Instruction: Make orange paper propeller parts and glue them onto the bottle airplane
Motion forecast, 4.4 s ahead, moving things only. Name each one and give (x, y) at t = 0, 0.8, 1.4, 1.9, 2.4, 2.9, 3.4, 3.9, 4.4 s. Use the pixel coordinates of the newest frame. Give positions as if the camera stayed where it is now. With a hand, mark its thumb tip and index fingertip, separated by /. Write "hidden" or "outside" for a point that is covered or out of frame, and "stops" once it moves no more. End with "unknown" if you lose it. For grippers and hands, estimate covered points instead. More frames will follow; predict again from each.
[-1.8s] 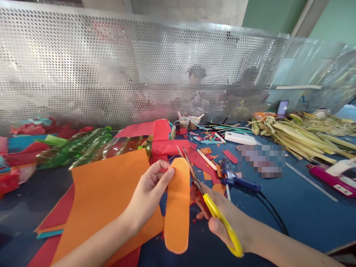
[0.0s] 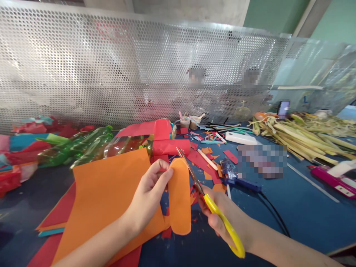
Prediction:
orange paper propeller blade with rounded ends: (180, 195) (169, 191) (167, 190) (161, 186) (158, 188) (152, 193) (150, 197) stops
scissors with yellow and red handles: (207, 198) (206, 199) (205, 198) (205, 197) (205, 197) (203, 204) stops
left hand: (173, 167)/(169, 176) (169, 164)/(166, 172) (166, 163)/(165, 170) (170, 161)/(168, 161) (175, 172)/(174, 173) (173, 174)/(176, 180) (177, 177)/(170, 191) stops
right hand: (210, 219)/(201, 211) (205, 219)/(208, 214) (202, 213)/(208, 212) (204, 214)/(210, 212) (202, 216)/(209, 213) (195, 230)/(197, 218) (201, 232)/(194, 214) (198, 225)/(199, 216) (204, 220)/(206, 217)

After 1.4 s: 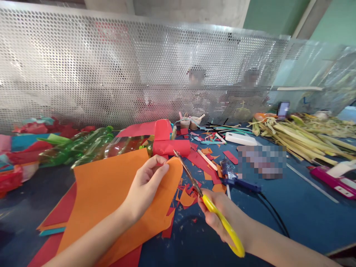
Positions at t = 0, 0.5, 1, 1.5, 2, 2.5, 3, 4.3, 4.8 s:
orange paper propeller blade with rounded ends: (167, 190) (161, 185) (158, 188) (152, 192) (150, 197) (150, 197) (150, 198) (169, 180) (157, 183)
scissors with yellow and red handles: (205, 198) (204, 197) (204, 197) (203, 204) (205, 203) (204, 201) (205, 203) (208, 194) (209, 207)
left hand: (166, 163)/(165, 170) (170, 161)/(168, 161) (175, 172)/(174, 173) (173, 174)/(176, 180) (177, 177)/(170, 191) (176, 178)/(173, 191) (176, 179)/(171, 191) (194, 188)/(191, 201) unknown
right hand: (201, 212)/(207, 212) (203, 214)/(210, 212) (201, 215)/(208, 213) (195, 229)/(196, 217) (200, 231)/(194, 214) (197, 224)/(199, 215) (203, 220)/(206, 217) (209, 202)/(205, 212) (226, 233)/(200, 222)

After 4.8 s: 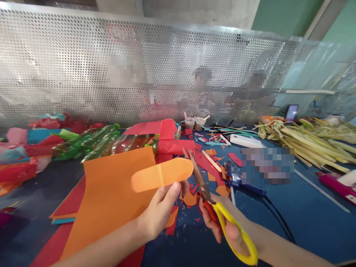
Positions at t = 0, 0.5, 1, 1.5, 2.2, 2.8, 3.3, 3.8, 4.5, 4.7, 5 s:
orange paper propeller blade with rounded ends: (163, 179) (150, 181) (150, 183) (151, 183) (150, 176) (150, 170) (150, 164) (166, 164) (190, 199) (198, 193) (195, 189)
scissors with yellow and red handles: (214, 206) (208, 212) (208, 209) (209, 209) (209, 210) (208, 210) (207, 209) (200, 183) (209, 206) stops
right hand: (232, 232)/(205, 220) (221, 246)/(196, 226) (219, 246)/(195, 218) (219, 234)/(197, 222) (217, 237)/(203, 223) (212, 237)/(203, 223) (209, 233)/(207, 224) (199, 193)/(201, 190) (202, 201)/(189, 196) (205, 193)/(196, 193) (200, 190)/(197, 190)

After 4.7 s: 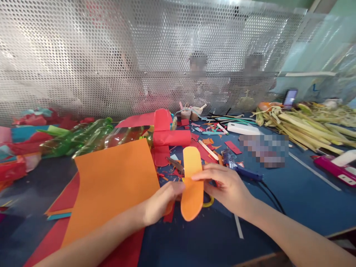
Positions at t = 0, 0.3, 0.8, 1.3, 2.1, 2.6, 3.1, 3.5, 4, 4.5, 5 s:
orange paper propeller blade with rounded ends: (192, 182) (190, 178) (189, 167) (189, 168) (195, 164) (195, 174) (197, 176) (198, 177) (199, 179) (198, 176) (195, 166)
left hand: (187, 185)/(193, 200) (190, 174)/(191, 177) (187, 174)/(195, 175) (195, 182)/(195, 176) (193, 177)/(183, 171) (186, 180)/(188, 177) (189, 182)/(190, 178) (192, 183)/(191, 179) (194, 180)/(192, 179) (192, 175)/(190, 174) (192, 175)/(189, 174)
right hand: (200, 181)/(190, 183) (196, 179)/(192, 179) (196, 174)/(201, 173) (196, 177)/(200, 174) (197, 174)/(203, 172) (198, 180)/(199, 176) (199, 178)/(199, 175) (196, 181)/(198, 177) (196, 181)/(196, 178) (198, 180)/(194, 174) (196, 177)/(193, 171)

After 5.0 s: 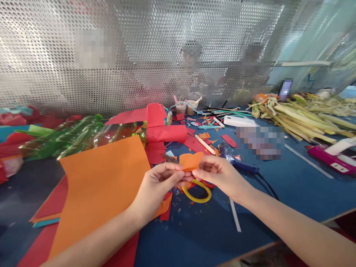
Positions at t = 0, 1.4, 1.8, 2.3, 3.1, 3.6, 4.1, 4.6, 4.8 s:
orange paper propeller blade with rounded ends: (190, 162) (189, 159) (189, 164) (186, 163) (188, 168) (192, 180) (190, 177) stops
left hand: (187, 172)/(184, 172) (188, 171)/(182, 173) (189, 176)/(185, 170) (189, 176)/(185, 177) (178, 177)/(185, 173) (180, 184)/(185, 182) (178, 180)/(184, 179) (174, 176)/(182, 178) (174, 175)/(183, 175)
right hand: (192, 174)/(188, 169) (194, 172)/(193, 166) (194, 173)/(191, 170) (192, 178)/(192, 171) (193, 176)/(192, 172) (191, 183)/(189, 178) (195, 176)/(193, 175) stops

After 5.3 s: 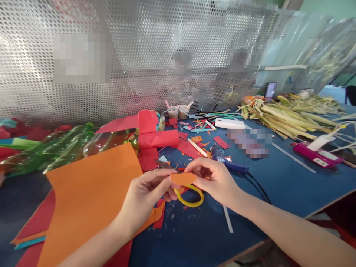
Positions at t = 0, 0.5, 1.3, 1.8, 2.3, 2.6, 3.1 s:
orange paper propeller blade with rounded ends: (182, 179) (178, 165) (173, 172) (157, 160) (153, 154) (165, 169) (164, 164)
scissors with yellow and red handles: (183, 189) (183, 189) (183, 189) (182, 183) (193, 173) (193, 165) (186, 150)
left hand: (175, 179)/(177, 174) (177, 180)/(175, 178) (165, 173)/(166, 165) (153, 162)/(148, 154) (151, 161)/(144, 156) (156, 171)/(161, 169) (157, 170)/(159, 167)
right hand: (186, 176)/(186, 176) (185, 176)/(185, 173) (187, 181)/(188, 176) (187, 186)/(189, 181) (195, 175)/(198, 171) (198, 166)/(202, 166) (186, 152)/(190, 149)

